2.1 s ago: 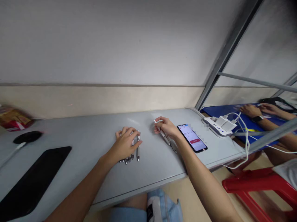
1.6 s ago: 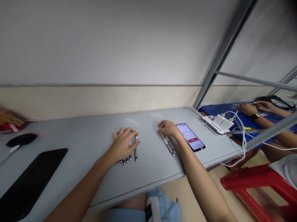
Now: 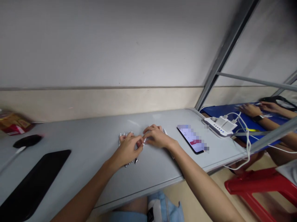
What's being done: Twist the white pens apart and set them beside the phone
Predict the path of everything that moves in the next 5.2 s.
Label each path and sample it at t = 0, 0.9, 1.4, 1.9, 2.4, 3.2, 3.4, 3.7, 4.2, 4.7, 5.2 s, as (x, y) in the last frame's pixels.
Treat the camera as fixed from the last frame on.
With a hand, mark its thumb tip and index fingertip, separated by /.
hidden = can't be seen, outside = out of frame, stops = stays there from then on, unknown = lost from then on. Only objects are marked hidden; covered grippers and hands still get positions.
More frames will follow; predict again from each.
white pen with grey grip: (141, 149) (139, 133) (137, 133) (139, 134) (137, 134) (139, 133) (136, 130) (133, 130) (138, 133) (137, 134) (142, 133)
left hand: (141, 145)/(142, 145) (132, 136)/(134, 140) (135, 135)/(135, 138) (136, 137)/(137, 138) (133, 136)/(135, 140) (135, 136)/(140, 134) (131, 133)/(137, 130) (131, 133)/(135, 131) (135, 136)/(137, 135) (134, 137)/(137, 137) (139, 136)/(142, 135)
right hand: (146, 142)/(144, 142) (147, 128)/(150, 137) (146, 130)/(145, 133) (146, 132)/(146, 133) (145, 132)/(144, 134) (150, 131)/(145, 131) (152, 128)/(149, 126) (152, 125)/(150, 122) (147, 133)/(142, 131) (143, 132)/(143, 139) (146, 130)/(146, 137)

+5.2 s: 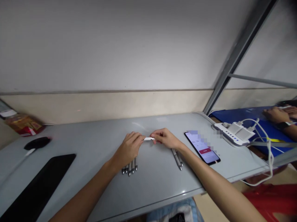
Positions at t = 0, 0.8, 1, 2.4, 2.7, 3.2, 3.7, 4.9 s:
white pen with grey grip: (147, 139) (148, 136) (148, 137) (149, 135) (170, 131) (171, 131) (169, 131) (172, 154)
white pen with grey grip: (136, 160) (136, 160) (136, 160) (136, 160) (136, 160) (136, 160) (140, 155) (141, 149)
left hand: (144, 142)/(147, 140) (140, 139)/(139, 133) (138, 135)/(138, 142) (137, 139)/(139, 137) (138, 143)/(139, 139) (140, 147)/(141, 142) (143, 148)/(142, 144) (145, 149)/(143, 148)
right hand: (152, 136)/(152, 143) (155, 135)/(153, 136) (154, 135)/(153, 136) (158, 132)/(159, 134) (170, 119)/(167, 118) (170, 119)/(168, 115) (168, 120)/(166, 117) (164, 142)/(162, 135)

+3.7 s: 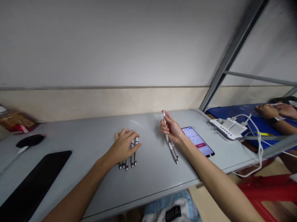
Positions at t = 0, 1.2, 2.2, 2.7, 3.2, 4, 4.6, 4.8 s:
white pen with grey grip: (166, 126) (168, 149) (169, 152) stops
white pen with grey grip: (136, 149) (138, 144) (144, 133) (139, 136) (139, 135) (142, 136) (141, 133) (140, 134)
left hand: (140, 144)/(139, 140) (142, 145)/(140, 144) (140, 137)/(142, 136) (134, 139)/(136, 144) (138, 138)/(139, 138) (138, 137)/(137, 142) (135, 136)/(141, 134) (135, 136)/(139, 135)
right hand: (164, 116)/(163, 113) (160, 138)/(159, 132) (153, 129)/(154, 136) (150, 133)/(152, 138) (151, 136)/(151, 131) (152, 136)/(148, 136) (159, 130)/(155, 129) (158, 130)/(154, 129)

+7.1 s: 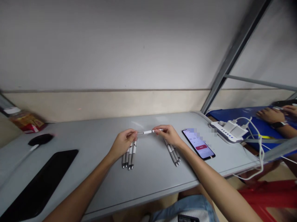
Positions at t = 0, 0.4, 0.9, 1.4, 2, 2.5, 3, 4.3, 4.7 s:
white pen with grey grip: (147, 133) (146, 133) (148, 131) (171, 128) (169, 130) (168, 131) (166, 148) (167, 152) (167, 152)
left hand: (138, 133)/(138, 136) (138, 134)/(137, 142) (137, 133)/(139, 134) (138, 138)/(138, 137) (137, 141)/(137, 141) (138, 141)/(138, 140) (138, 142)/(138, 141) stops
right hand: (155, 131)/(152, 132) (154, 132)/(151, 131) (156, 128)/(157, 134) (171, 115)/(168, 113) (168, 117)/(168, 117) (167, 118)/(165, 114) (158, 137)/(157, 135) (167, 137)/(165, 131) (168, 136)/(166, 132)

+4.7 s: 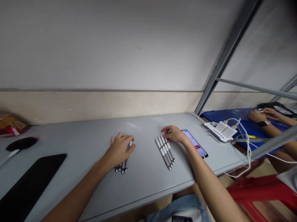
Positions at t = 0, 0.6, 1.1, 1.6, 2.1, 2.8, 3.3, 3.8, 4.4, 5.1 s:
white pen with grey grip: (128, 155) (129, 155) (137, 154) (141, 138) (139, 139) (139, 137) (140, 139) (141, 136) (139, 139) (139, 138)
left hand: (135, 145)/(134, 145) (134, 148)/(136, 144) (142, 148)/(139, 145) (138, 141)/(139, 140) (131, 140)/(133, 145) (134, 139)/(135, 142) (136, 141)/(137, 141) (133, 139)/(138, 136) (135, 141)/(136, 140) (135, 141)/(138, 141)
right hand: (164, 137)/(161, 133) (164, 137)/(161, 133) (151, 143)/(145, 132) (151, 133)/(154, 142) (148, 138)/(149, 140) (150, 137)/(149, 132) (150, 137)/(149, 139) (157, 134)/(153, 134) (148, 138)/(145, 137) (151, 133)/(150, 142)

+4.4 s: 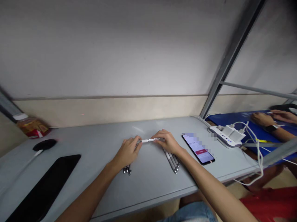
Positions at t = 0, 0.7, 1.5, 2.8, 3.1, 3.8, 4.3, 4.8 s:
white pen with grey grip: (145, 141) (145, 141) (145, 141) (156, 137) (170, 136) (170, 134) (163, 152) (166, 159)
right hand: (154, 141)/(151, 140) (156, 136)/(156, 145) (155, 141)/(155, 141) (163, 126)/(161, 129) (170, 123)/(168, 122) (168, 123)/(167, 122) (155, 139)/(154, 140) (158, 150)/(156, 144)

